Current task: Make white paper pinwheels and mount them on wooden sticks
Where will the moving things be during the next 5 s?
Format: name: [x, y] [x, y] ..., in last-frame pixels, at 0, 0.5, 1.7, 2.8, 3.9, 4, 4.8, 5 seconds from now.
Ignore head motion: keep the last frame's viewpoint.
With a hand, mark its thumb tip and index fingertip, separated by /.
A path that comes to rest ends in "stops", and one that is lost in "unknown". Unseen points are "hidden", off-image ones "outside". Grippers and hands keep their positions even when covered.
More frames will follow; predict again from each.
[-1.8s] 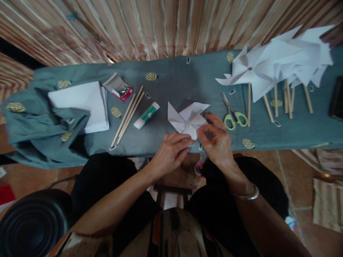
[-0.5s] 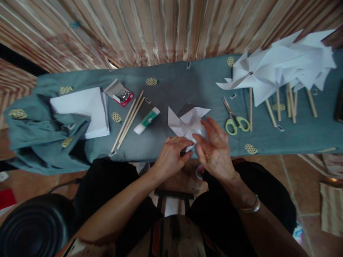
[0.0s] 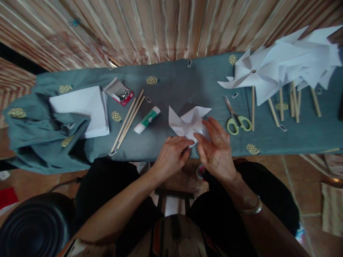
white paper pinwheel: [189, 126] [189, 126] [189, 126] [185, 127] [185, 125] [184, 125] [179, 122] [178, 123]
left hand: [188, 150]/[196, 145] [188, 149]/[195, 144] [188, 149]/[196, 146] [169, 139]/[172, 136] [174, 122]/[183, 123] [174, 119]/[182, 121] [185, 132]/[179, 120] [184, 132]/[178, 121]
right hand: [200, 143]/[190, 135] [200, 141]/[189, 132] [197, 138]/[185, 128] [194, 142]/[185, 131] [194, 134]/[184, 129] [192, 135]/[183, 127] [173, 154]/[179, 125] [178, 152]/[180, 127]

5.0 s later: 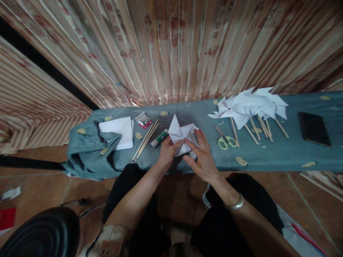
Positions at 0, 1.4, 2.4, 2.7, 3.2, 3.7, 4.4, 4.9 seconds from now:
white paper pinwheel: [183, 136] [191, 140] [187, 142] stops
left hand: [187, 141]/[183, 136] [192, 144]/[186, 140] [189, 145]/[182, 142] [190, 146]/[183, 140] [189, 146]/[183, 138] [192, 149]/[184, 140] [190, 149]/[183, 141] [190, 146]/[183, 141]
right hand: [183, 156]/[184, 139] [190, 144]/[192, 141] [186, 144]/[186, 142] [186, 146]/[186, 143] [184, 148]/[185, 144] [188, 146]/[188, 143] [187, 147]/[188, 144] [186, 147]/[188, 146]

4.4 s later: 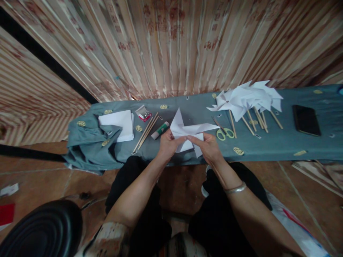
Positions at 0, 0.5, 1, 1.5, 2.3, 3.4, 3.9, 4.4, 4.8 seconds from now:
white paper pinwheel: [189, 134] [188, 133] [188, 133] [186, 131] [104, 108] [101, 113] [110, 112] [115, 112] [114, 112]
left hand: [190, 138]/[183, 131] [190, 135]/[183, 131] [191, 137]/[184, 131] [187, 135]/[182, 130] [107, 111]/[100, 106] [103, 116]/[98, 112] [111, 114]/[109, 112] [116, 113]/[115, 110] [116, 114]/[111, 109]
right hand: [187, 136]/[188, 134] [186, 136]/[188, 136] [189, 135]/[189, 134] [187, 133]/[188, 134] [163, 125]/[160, 125] unknown

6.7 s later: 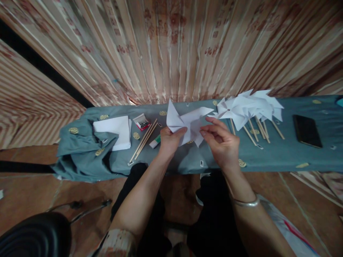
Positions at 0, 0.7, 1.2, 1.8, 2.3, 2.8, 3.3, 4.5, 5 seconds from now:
white paper pinwheel: [188, 125] [188, 128] [188, 129] [188, 128] [188, 130] [187, 130] [187, 131] [188, 132] [188, 134]
small metal thumbtack: [200, 128] [191, 133] [193, 132] [190, 132] [190, 134] [189, 134] stops
left hand: [187, 128]/[185, 127] [190, 133]/[189, 130] [188, 132]/[187, 131] [189, 133]/[188, 131] [190, 135]/[189, 132] [189, 135]/[189, 132] [189, 135]/[188, 132] [191, 136]/[187, 134] [191, 138]/[187, 136]
right hand: [201, 133]/[201, 131] [195, 135]/[191, 134] [197, 134]/[195, 133] [193, 135]/[192, 135] [192, 136]/[192, 136] [191, 136]/[191, 136] [191, 136]/[192, 136] [190, 135]/[199, 123] [190, 137]/[198, 121]

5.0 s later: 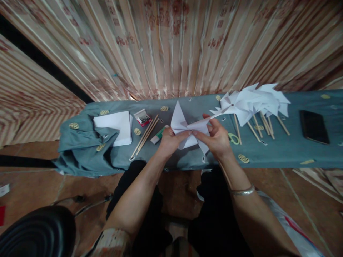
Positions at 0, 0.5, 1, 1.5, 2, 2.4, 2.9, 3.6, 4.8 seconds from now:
left hand: [193, 133]/[190, 131] [190, 134]/[187, 133] [190, 132]/[187, 132] [187, 134]/[185, 133] [187, 134]/[185, 133] [190, 133]/[187, 132] [189, 131]/[187, 130] [189, 133]/[188, 132] [163, 121]/[165, 123]
right hand: [193, 132]/[201, 116] [191, 133]/[198, 118] [190, 132]/[197, 120] [189, 132]/[196, 122] [190, 132]/[196, 123] [190, 132]/[195, 126] stops

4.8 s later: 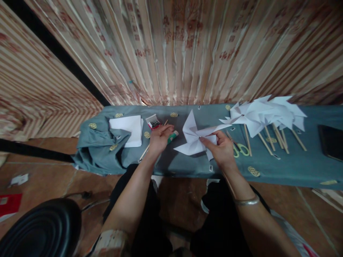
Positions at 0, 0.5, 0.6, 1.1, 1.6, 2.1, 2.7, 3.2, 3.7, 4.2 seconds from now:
white paper pinwheel: [196, 137] [197, 135] [197, 136] [198, 147] [208, 150] [207, 149] [208, 148] [205, 144] [204, 143] [208, 146]
wooden stick: hidden [162, 133] [163, 132] [183, 135] [192, 144] [193, 144] [195, 144] [193, 143] hidden hidden
left hand: [173, 127]/[175, 128] [158, 137]/[162, 134] [158, 137]/[162, 135] [183, 139]/[183, 138] [194, 149]/[192, 146] [195, 148]/[191, 146] [193, 148]/[192, 145] [190, 146]/[194, 144] [192, 149]/[194, 148] [198, 157]/[198, 154]
right hand: [200, 138]/[206, 134] [202, 137]/[206, 133] [201, 138]/[205, 133] [205, 147]/[203, 140] [218, 149]/[215, 138] [218, 149]/[209, 140] [217, 149]/[212, 141] [213, 144]/[215, 136] [208, 143]/[212, 133] [213, 146]/[214, 138]

